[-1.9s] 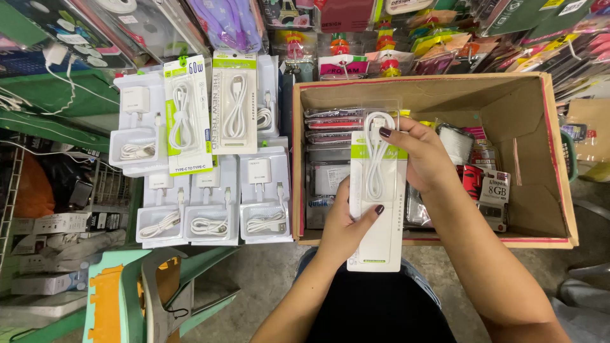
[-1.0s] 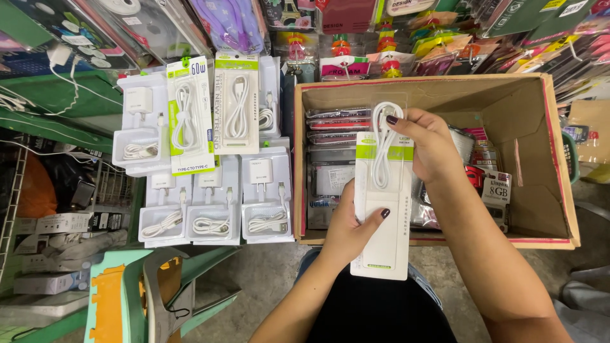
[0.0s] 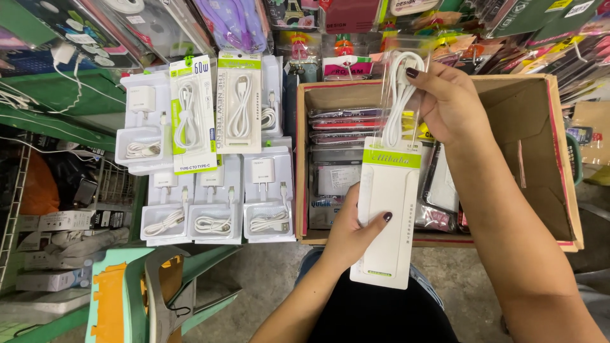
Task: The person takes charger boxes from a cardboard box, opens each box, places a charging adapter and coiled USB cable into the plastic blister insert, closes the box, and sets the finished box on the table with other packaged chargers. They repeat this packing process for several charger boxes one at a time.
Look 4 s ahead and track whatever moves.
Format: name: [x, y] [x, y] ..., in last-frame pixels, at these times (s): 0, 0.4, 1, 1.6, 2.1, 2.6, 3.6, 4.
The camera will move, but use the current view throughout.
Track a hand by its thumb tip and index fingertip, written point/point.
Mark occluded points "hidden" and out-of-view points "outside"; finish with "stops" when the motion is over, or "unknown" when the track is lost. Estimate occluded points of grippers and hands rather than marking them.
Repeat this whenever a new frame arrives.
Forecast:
white and green Alibaba backing card: [386, 212] [373, 199] [360, 182] [355, 175] [361, 179] [362, 181] [347, 178] [352, 180]
coiled white USB cable: [400, 100] [397, 117] [360, 179] [356, 180] [372, 186] [390, 176] [388, 210] [388, 217]
clear plastic blister cover: [402, 95] [400, 114] [364, 187] [359, 187] [369, 193] [370, 191] [362, 191] [362, 191]
left hand: [388, 216]/[377, 182] [348, 184]/[357, 165] [318, 172]/[343, 152] [334, 171]/[333, 147] [356, 181]/[352, 159] [351, 179]/[348, 160] [338, 178]/[337, 159] [342, 179]/[342, 160]
right hand: [417, 74]/[406, 68] [415, 128]/[408, 107] [384, 210]/[367, 202] [402, 214]/[371, 201] [377, 198]/[386, 185] [400, 190]/[391, 179] [384, 229]/[391, 174] [388, 223]/[390, 187]

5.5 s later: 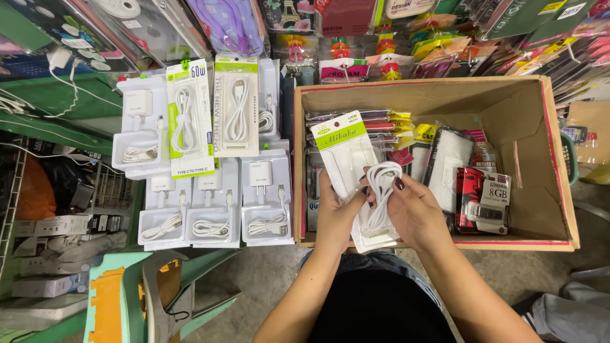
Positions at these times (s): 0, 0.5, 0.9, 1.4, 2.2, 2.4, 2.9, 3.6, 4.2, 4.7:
white and green Alibaba backing card: [355, 181] [350, 179] [345, 176] [352, 177] [350, 177] [345, 175] [337, 168] [346, 189] [356, 172] [354, 181]
coiled white USB cable: [380, 196] [375, 199] [412, 180] [377, 193] [370, 190] [369, 189] [393, 195] [398, 198] [387, 192] [360, 197]
clear plastic blister cover: [365, 194] [363, 193] [359, 190] [366, 194] [368, 193] [369, 191] [394, 202] [399, 205] [388, 194] [360, 197]
left hand: [364, 193]/[345, 164] [359, 191]/[338, 162] [355, 188]/[332, 157] [358, 187]/[338, 159] [359, 186]/[338, 160] [336, 178]/[329, 159] [320, 170]/[324, 154] [335, 173]/[350, 165] [334, 173]/[340, 160] [356, 189]/[343, 166]
right hand: [398, 184]/[377, 173] [393, 194]/[371, 179] [418, 173]/[409, 152] [381, 189]/[383, 168] [374, 184]/[390, 161] [379, 180]/[381, 175] [408, 185]/[409, 183] [413, 187]/[411, 180] [400, 187]/[409, 178] [373, 185]/[382, 185]

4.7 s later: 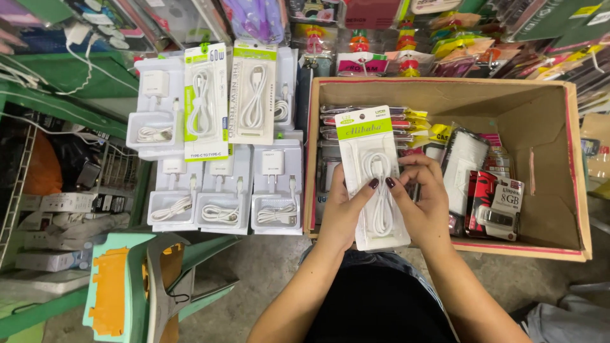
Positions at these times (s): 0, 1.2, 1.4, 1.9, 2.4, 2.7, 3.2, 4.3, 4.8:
white and green Alibaba backing card: [373, 177] [191, 102] [177, 69] [167, 72] [171, 71] [173, 73] [174, 75] [212, 85] [212, 85]
coiled white USB cable: [377, 193] [198, 112] [183, 78] [172, 80] [175, 79] [177, 80] [178, 82] [205, 96] [205, 96]
clear plastic blister cover: [377, 193] [196, 115] [182, 82] [171, 83] [174, 82] [176, 83] [177, 85] [209, 96] [209, 96]
left hand: [374, 185]/[362, 161] [182, 143]/[178, 115] [179, 104]/[162, 81] [166, 100]/[155, 82] [174, 102]/[154, 81] [175, 103]/[153, 81] [175, 105]/[150, 84] [373, 161]/[367, 128] [351, 128]/[358, 113]
right hand: [392, 183]/[402, 183] [235, 119]/[234, 102] [218, 92]/[214, 71] [201, 101]/[200, 69] [205, 92]/[210, 63] [208, 92]/[209, 68] [215, 93]/[211, 70] [460, 84]/[459, 81] [430, 145]/[415, 124]

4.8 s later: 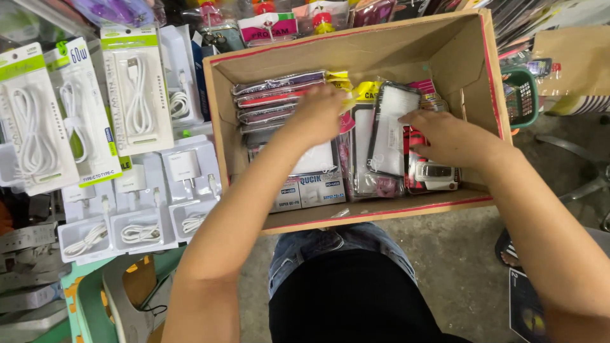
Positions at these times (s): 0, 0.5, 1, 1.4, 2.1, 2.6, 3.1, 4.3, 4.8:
white and blue Vivo charger box: [321, 188] [321, 188] [321, 188] [321, 188] [321, 188] [362, 183] [366, 183] [372, 198] [385, 191]
Kingston 8GB flash drive pack: [432, 162] [453, 168] [443, 142] [443, 155] [461, 170] stops
black-edged phone case in clear wrap: [392, 130] [414, 127] [429, 143] [435, 175] hidden hidden hidden hidden hidden
flat grey packet with white label: [307, 158] [307, 158] [307, 158] [307, 158] [332, 166] [341, 141] [342, 141] [336, 153] [336, 153]
left hand: [332, 117]/[343, 99] [375, 157]/[383, 130] [393, 149]/[392, 143] [338, 190]/[343, 187] [362, 190]/[366, 188] [369, 146]/[377, 140] [369, 142]/[375, 136] [358, 175]/[348, 170] [364, 175]/[372, 164]
right hand: [419, 144]/[405, 119] [454, 162]/[431, 138] [445, 125]/[441, 101] [428, 138]/[419, 107] [397, 215]/[392, 214] [362, 223]/[346, 219] [360, 219]/[337, 216] [397, 198]/[345, 190] [385, 187]/[376, 173]

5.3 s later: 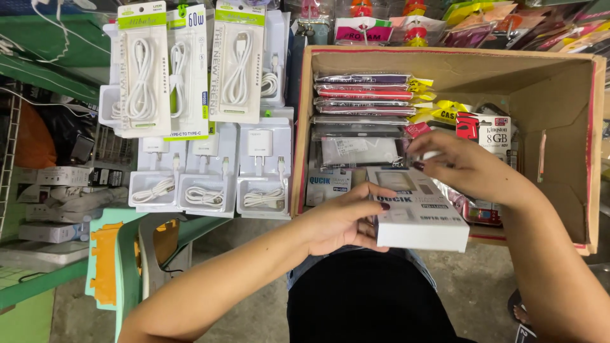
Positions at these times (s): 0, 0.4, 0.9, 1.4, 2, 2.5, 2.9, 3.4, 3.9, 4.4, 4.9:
white and blue Vivo charger box: [416, 208] [402, 189] [383, 148] [370, 145] [365, 159] [367, 164] [385, 140] [371, 134] [375, 133] [373, 138] [376, 144]
left hand: [382, 208]/[394, 198] [368, 243]/[379, 195] [352, 206]/[323, 137] [338, 152]/[337, 130] [302, 139]/[379, 121] [318, 139]/[381, 130] [362, 149]/[357, 125] [349, 146]/[341, 120] [354, 147]/[346, 115] [352, 152]/[349, 125] [352, 147]/[355, 128]
right hand: [422, 176]/[410, 158] [440, 174]/[439, 129] [400, 205]/[403, 164] [415, 202]/[420, 167] [406, 217]/[406, 184] [378, 221]/[392, 196] [429, 198]/[442, 159] [419, 202]/[436, 152] [415, 205]/[444, 147] [427, 186]/[439, 152] [419, 200]/[445, 160]

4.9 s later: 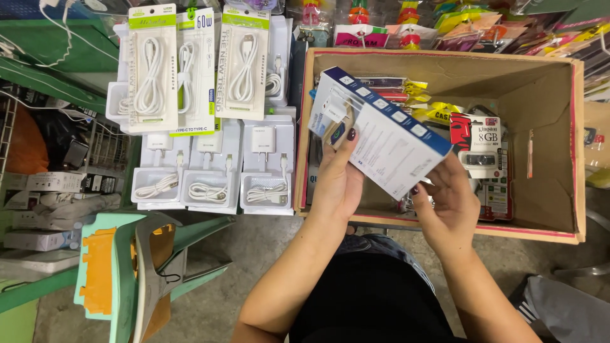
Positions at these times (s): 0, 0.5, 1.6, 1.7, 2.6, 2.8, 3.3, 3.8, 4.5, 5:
white and blue Vivo charger box: [378, 132] [377, 153] [384, 170] [381, 169] [368, 167] [363, 170] [367, 165] [369, 162] [383, 152] [386, 152]
left hand: [354, 137]/[357, 120] [317, 145]/[390, 125] [365, 212]/[368, 143] [363, 207]/[368, 148] [351, 201]/[381, 167] [345, 201]/[378, 168] [367, 199]/[407, 158] [375, 201]/[404, 152] [389, 190]/[379, 130] [390, 189]/[371, 129]
right hand: [419, 187]/[444, 148] [364, 228]/[353, 224] [500, 178]/[475, 112] [469, 184]/[466, 110] [426, 195]/[419, 129] [419, 195]/[415, 132] [420, 185]/[428, 131] [425, 190]/[431, 130] [404, 177]/[420, 136] [406, 167]/[415, 140]

